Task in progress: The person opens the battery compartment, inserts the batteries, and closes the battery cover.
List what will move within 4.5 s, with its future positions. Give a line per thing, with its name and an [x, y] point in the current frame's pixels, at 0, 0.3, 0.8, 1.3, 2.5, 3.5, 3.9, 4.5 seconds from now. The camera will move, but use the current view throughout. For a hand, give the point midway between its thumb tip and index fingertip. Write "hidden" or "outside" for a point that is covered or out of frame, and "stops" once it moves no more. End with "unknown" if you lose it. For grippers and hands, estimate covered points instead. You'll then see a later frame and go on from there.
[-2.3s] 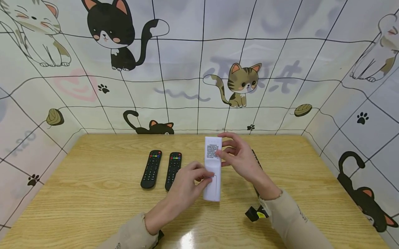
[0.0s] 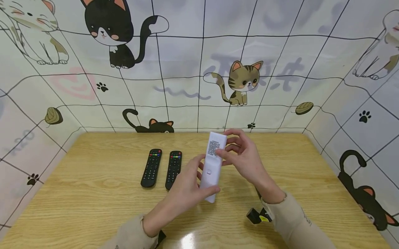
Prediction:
white remote control: [213, 167] [215, 166] [217, 161] [215, 159] [231, 170] [235, 174] stops
black remote control: [173, 169] [173, 169] [173, 169] [173, 169] [176, 165] [174, 178] [177, 177] [183, 171]
left hand: [215, 171] [214, 169] [212, 164] [212, 165] [182, 170] [181, 169] [183, 167] [192, 156]
right hand: [222, 143] [219, 145] [214, 150] [215, 151] [229, 162] [230, 170] [230, 164] [217, 163]

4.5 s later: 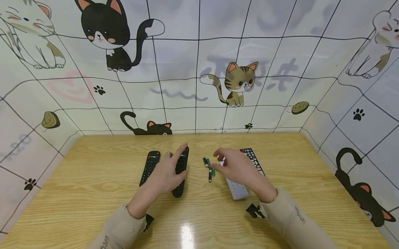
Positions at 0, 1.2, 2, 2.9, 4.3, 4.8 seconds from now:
black remote control: [181, 172] [191, 165] [193, 160] [192, 161] stops
left hand: [190, 157] [193, 151] [187, 146] [186, 148] stops
right hand: [215, 163] [199, 178] [198, 172] [198, 176] [200, 174] [201, 173]

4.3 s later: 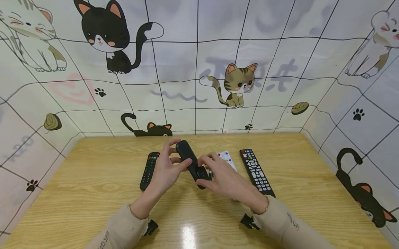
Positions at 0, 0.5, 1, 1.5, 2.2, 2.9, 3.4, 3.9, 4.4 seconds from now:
black remote control: [191, 163] [191, 164] [190, 163] [186, 162] [181, 159] stops
black battery cover: [201, 174] [202, 171] [204, 167] [208, 170] [210, 188] [211, 196] [211, 196] [215, 198] [215, 198]
left hand: [188, 150] [187, 150] [186, 150] [183, 149] [177, 147] stops
right hand: [200, 175] [200, 173] [202, 169] [205, 172] [207, 190] [210, 200] [209, 194] [213, 180] [211, 181]

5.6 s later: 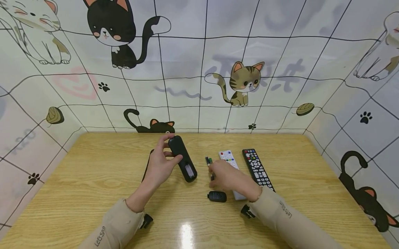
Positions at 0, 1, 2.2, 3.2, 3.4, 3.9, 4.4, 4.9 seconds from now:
black remote control: [183, 159] [184, 160] [191, 161] [190, 161] [191, 161] [192, 160] stops
black battery: [212, 177] [207, 173] [198, 170] [197, 171] [197, 173] [198, 175] stops
left hand: [181, 146] [181, 147] [189, 149] [189, 148] [189, 148] [190, 148] stops
right hand: [211, 181] [207, 174] [201, 169] [198, 172] [198, 170] [200, 164] stops

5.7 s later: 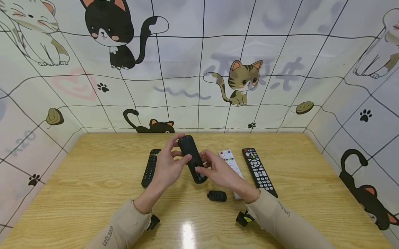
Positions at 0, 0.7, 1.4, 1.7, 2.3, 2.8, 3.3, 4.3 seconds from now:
black battery: hidden hidden [207, 161] [207, 161] [205, 159] [203, 159] [202, 164] [199, 173]
right hand: [198, 163] [198, 164] [207, 157] [208, 159] [208, 161] [205, 161] [204, 165] [200, 175]

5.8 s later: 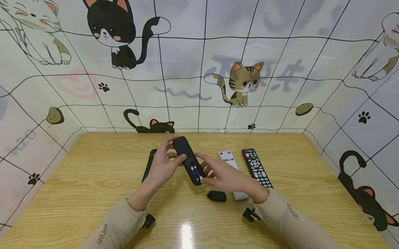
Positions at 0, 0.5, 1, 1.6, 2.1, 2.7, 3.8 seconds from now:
right hand: [199, 167] [198, 166] [201, 166] [201, 169] [213, 185] [214, 195] [213, 194]

